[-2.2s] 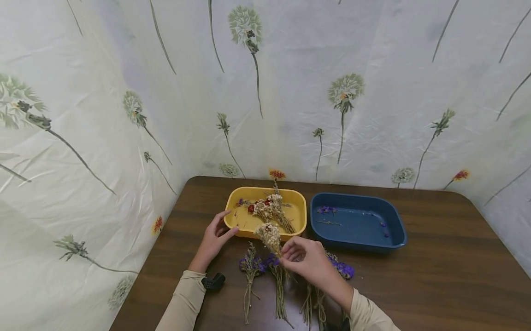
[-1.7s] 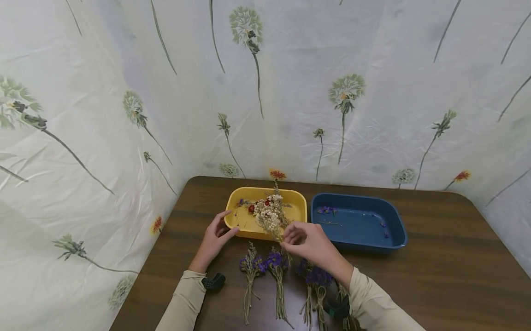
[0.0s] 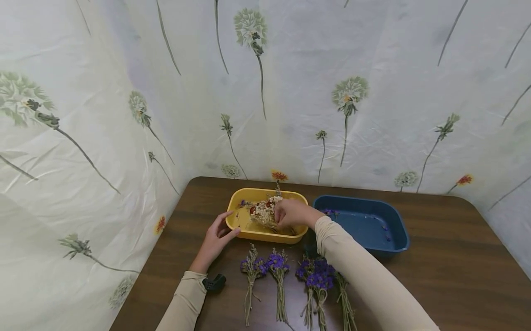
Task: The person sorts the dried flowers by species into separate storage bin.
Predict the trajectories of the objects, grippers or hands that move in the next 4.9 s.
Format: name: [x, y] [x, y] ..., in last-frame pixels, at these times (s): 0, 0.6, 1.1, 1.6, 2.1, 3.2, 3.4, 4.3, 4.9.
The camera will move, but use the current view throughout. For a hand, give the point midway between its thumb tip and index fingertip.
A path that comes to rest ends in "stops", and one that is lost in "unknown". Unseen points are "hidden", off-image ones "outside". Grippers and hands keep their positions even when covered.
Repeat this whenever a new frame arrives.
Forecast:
purple dried flower bunch: [251, 278] [251, 278] [251, 278] [251, 278] [251, 278] [251, 272] [251, 272] [250, 270] [249, 267]
left hand: [248, 217] [248, 217] [244, 214] [232, 215] [251, 252] [262, 272] [260, 270] stops
right hand: [286, 223] [287, 224] [305, 214] [362, 212] [410, 225] [406, 233] stops

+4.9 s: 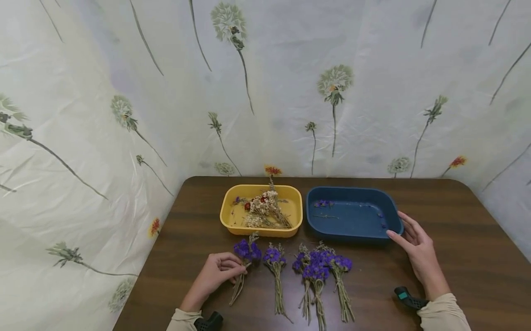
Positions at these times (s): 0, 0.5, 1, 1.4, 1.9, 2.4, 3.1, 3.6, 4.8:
purple dried flower bunch: [246, 263] [261, 255] [283, 238] [298, 221] [313, 209] [327, 205] [337, 207] [339, 212] [337, 215]
left hand: [256, 263] [270, 253] [292, 237] [304, 221] [321, 210] [334, 205] [345, 207] [345, 212] [333, 201]

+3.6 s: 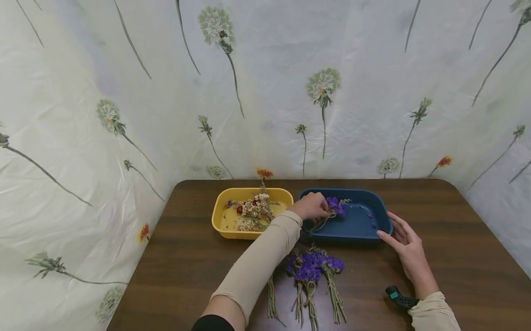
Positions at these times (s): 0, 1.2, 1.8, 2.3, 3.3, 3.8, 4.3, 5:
purple dried flower bunch: [270, 287] [270, 287] [270, 287] [270, 287] [270, 287] [266, 275] stops
left hand: [336, 213] [324, 202] [299, 208] [280, 227] [280, 280] [278, 278] stops

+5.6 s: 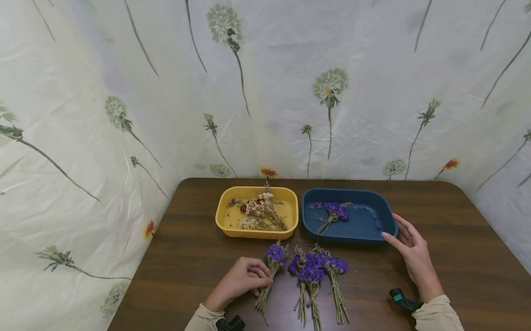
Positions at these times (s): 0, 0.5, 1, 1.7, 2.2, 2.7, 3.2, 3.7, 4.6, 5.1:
purple dried flower bunch: [273, 270] [274, 270] [278, 262] [284, 243] [298, 225] [314, 215] [331, 208] [346, 207] [349, 219] [348, 219]
left hand: [282, 276] [283, 276] [286, 268] [292, 247] [303, 230] [318, 218] [335, 210] [351, 210] [350, 215] [340, 204]

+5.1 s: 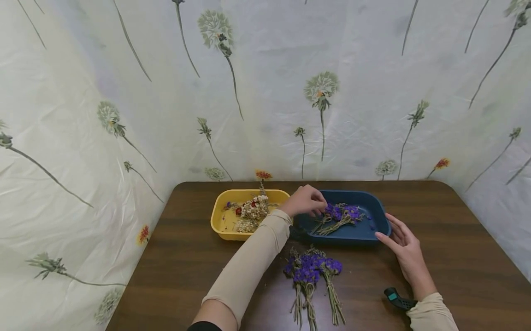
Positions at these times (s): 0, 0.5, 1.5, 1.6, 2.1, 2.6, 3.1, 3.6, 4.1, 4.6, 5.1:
purple dried flower bunch: [309, 289] [309, 289] [309, 289] [309, 289] [309, 289] [309, 287] [309, 286] [306, 281] [306, 275] [303, 263] [301, 247]
left hand: [334, 205] [317, 209] [308, 268] [309, 275] [317, 292] [319, 291] [315, 288] [313, 284] [312, 278] [310, 265] [308, 246]

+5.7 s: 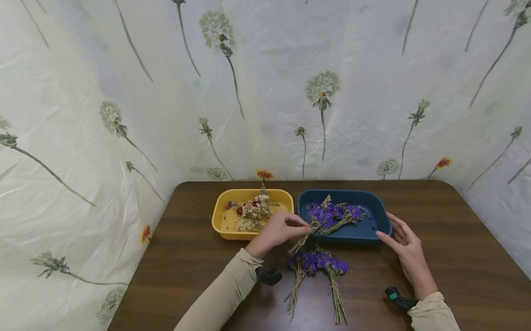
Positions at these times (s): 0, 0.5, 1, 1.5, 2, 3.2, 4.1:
purple dried flower bunch: [315, 227] [325, 217] [337, 212] [343, 218] [345, 224] [343, 229] [343, 229]
left hand: [320, 228] [331, 215] [341, 211] [347, 217] [350, 224] [331, 209] [306, 229]

